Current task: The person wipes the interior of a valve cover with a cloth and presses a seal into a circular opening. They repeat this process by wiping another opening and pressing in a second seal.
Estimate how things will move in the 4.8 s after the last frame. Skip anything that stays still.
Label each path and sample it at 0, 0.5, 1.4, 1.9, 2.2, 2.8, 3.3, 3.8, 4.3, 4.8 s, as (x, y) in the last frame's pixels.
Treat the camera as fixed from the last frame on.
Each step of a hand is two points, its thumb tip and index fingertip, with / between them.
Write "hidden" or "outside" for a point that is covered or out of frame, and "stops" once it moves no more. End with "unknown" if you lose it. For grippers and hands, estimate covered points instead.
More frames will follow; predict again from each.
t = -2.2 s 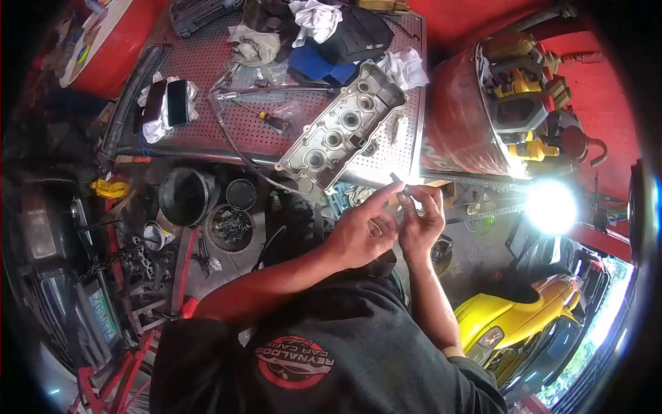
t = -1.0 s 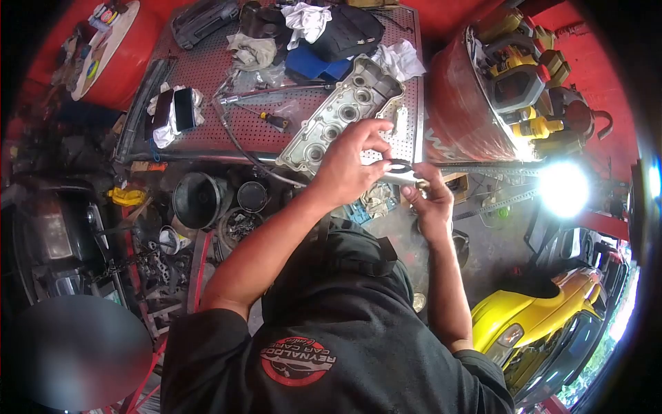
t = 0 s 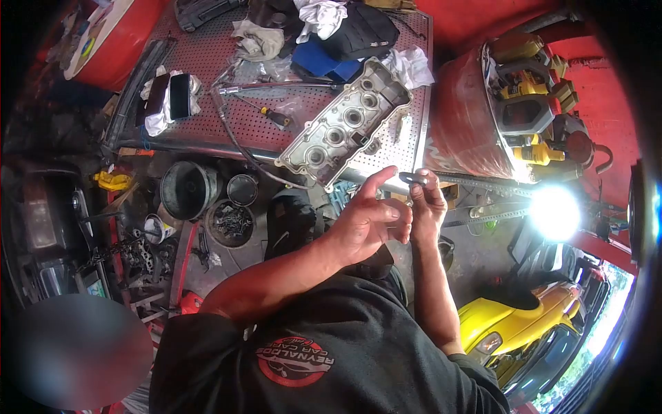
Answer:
left hand: (391, 211)/(397, 170) (387, 214)/(391, 171) (395, 221)/(390, 173) (399, 225)/(391, 176) (400, 227)/(392, 176) (403, 185)/(428, 162) (393, 173)/(392, 138) (391, 206)/(377, 160) (393, 210)/(396, 170) (394, 210)/(399, 170)

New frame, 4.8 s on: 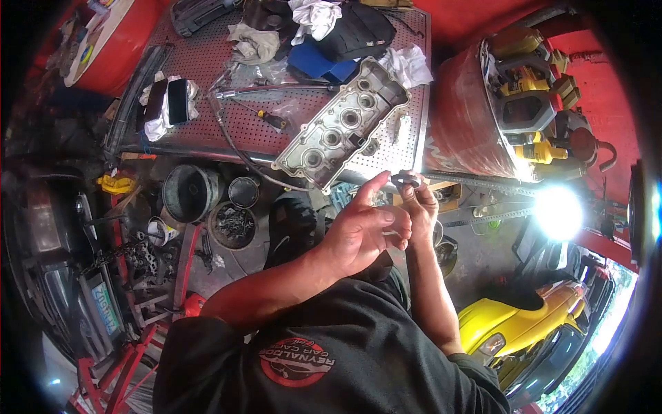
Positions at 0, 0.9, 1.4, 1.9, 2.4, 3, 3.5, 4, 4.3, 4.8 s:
black rubber ring seal: (405, 181) (402, 184) (402, 188) (399, 181) (394, 184) (398, 189) (382, 193) (364, 172) (340, 143) (333, 145)
left hand: (384, 215)/(391, 174) (392, 223)/(388, 174) (396, 232)/(387, 176) (379, 211)/(372, 179) (383, 210)/(384, 180) (397, 227)/(390, 180) (391, 236)/(403, 208) (305, 165)/(298, 142) (298, 134)/(293, 111) (318, 126)/(311, 90)
right hand: (404, 186)/(406, 175) (398, 190)/(404, 183) (396, 192)/(404, 185) (400, 188)/(401, 188) (393, 196)/(398, 189) (394, 198)/(401, 196) (385, 204)/(389, 201) (366, 173)/(372, 169) (341, 144)/(347, 139) (338, 139)/(344, 135)

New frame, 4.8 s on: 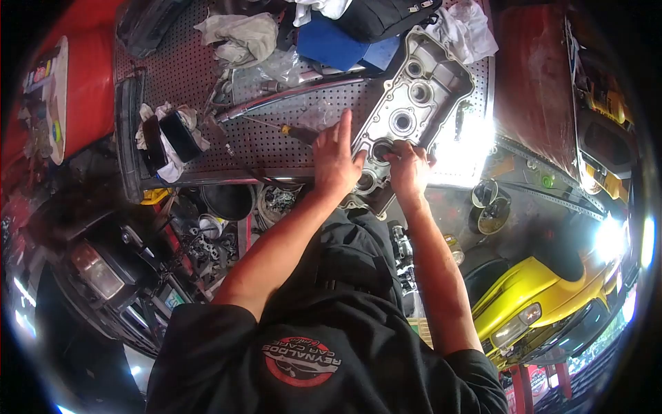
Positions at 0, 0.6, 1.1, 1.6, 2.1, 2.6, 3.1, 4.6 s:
dirty beige cloth: (240, 39) (240, 39) (241, 31) (237, 91) (260, 125) (305, 134) (261, 158) (257, 154)
left hand: (364, 153)/(345, 111) (315, 134)/(280, 100) (242, 42)/(231, 9) (228, 104)/(194, 82) (219, 165)/(221, 146) (296, 209)/(298, 182) (247, 157)/(227, 133) (377, 149)/(356, 112)
right hand: (390, 155)/(396, 145) (389, 156)/(407, 129) (386, 145)/(406, 121) (242, 59)/(223, 63) (272, 75)/(263, 90) (286, 99)/(292, 105) (272, 251)/(279, 210) (391, 158)/(405, 156)

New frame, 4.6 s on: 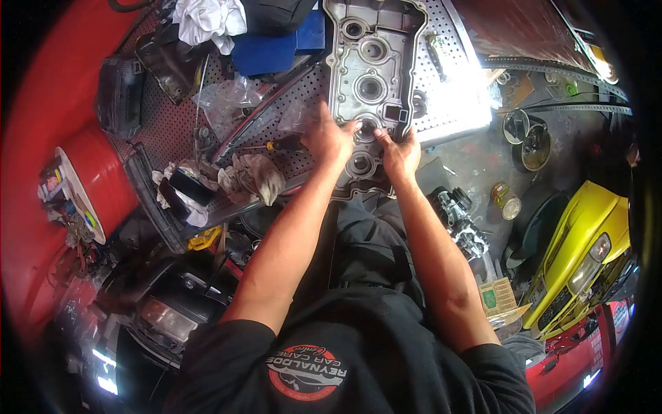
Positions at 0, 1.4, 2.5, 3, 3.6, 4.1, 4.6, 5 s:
left hand: (358, 127)/(320, 101) (366, 117)/(311, 106) (363, 119)/(315, 103) (356, 129)/(317, 102) (355, 127)/(324, 102) (357, 122)/(323, 107) (358, 119)/(337, 105) (358, 120)/(335, 105)
right hand: (376, 130)/(392, 121) (376, 126)/(389, 118) (375, 126)/(389, 118) (369, 134)/(386, 119) (368, 134)/(394, 119) (384, 118)/(415, 103) (364, 115)/(412, 98) (367, 117)/(418, 98)

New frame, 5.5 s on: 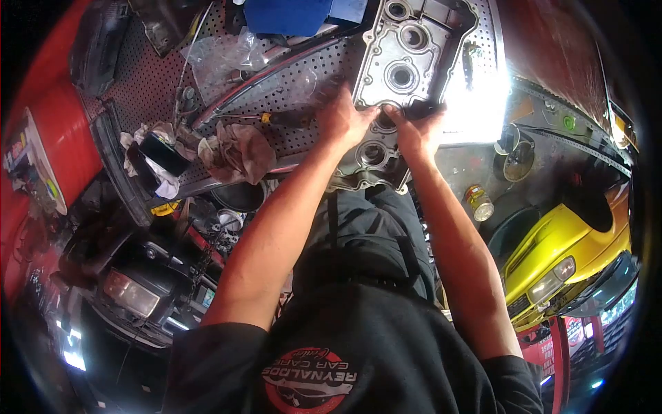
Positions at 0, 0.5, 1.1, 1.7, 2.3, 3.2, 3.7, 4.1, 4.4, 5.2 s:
left hand: (380, 111)/(350, 83) (379, 127)/(340, 88) (374, 123)/(334, 82) (387, 111)/(340, 77) (393, 111)/(335, 80) (383, 124)/(338, 77) (379, 124)/(341, 85) (368, 117)/(336, 82) (382, 102)/(337, 77) (386, 105)/(347, 86)
right hand: (389, 109)/(441, 99) (391, 132)/(421, 125) (388, 129)/(417, 122) (407, 121)/(416, 123) (403, 118)/(414, 119) (397, 126)/(413, 123) (392, 126)/(412, 123) (396, 131)/(409, 123) (412, 113)/(414, 120) (396, 109)/(418, 112)

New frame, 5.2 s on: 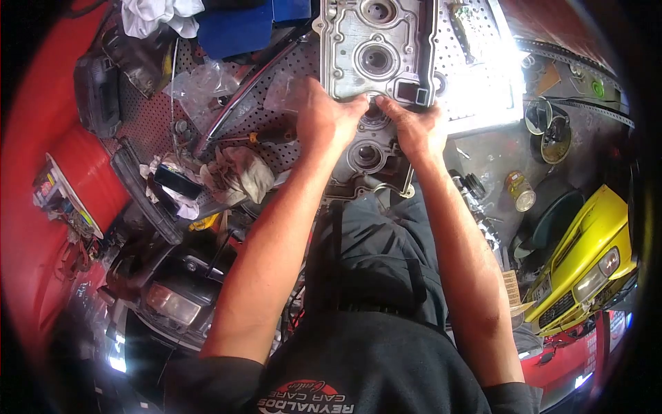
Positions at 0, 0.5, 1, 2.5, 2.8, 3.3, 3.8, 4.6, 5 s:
black rubber ring seal: (372, 111) (372, 114) (392, 172) (392, 172) (392, 172) (392, 172) (392, 172) (384, 147) (381, 143)
silver metal valve cover: (375, 76) (376, 75) (376, 76) (396, 132) (391, 128) (380, 105) stops
left hand: (366, 101)/(321, 89) (365, 97)/(317, 90) (316, 92)/(333, 94) (334, 155)/(365, 146) (326, 153)/(355, 144) (324, 152)/(298, 126) (365, 169)/(383, 131) (370, 132)/(310, 99) (367, 131)/(317, 98)
right hand: (379, 103)/(415, 100) (378, 101)/(433, 98) (425, 125)/(426, 120) (427, 166)/(416, 173) (426, 165)/(418, 170) (413, 145)/(416, 149) (410, 144)/(424, 143) (387, 133)/(439, 118) (383, 132)/(421, 124)

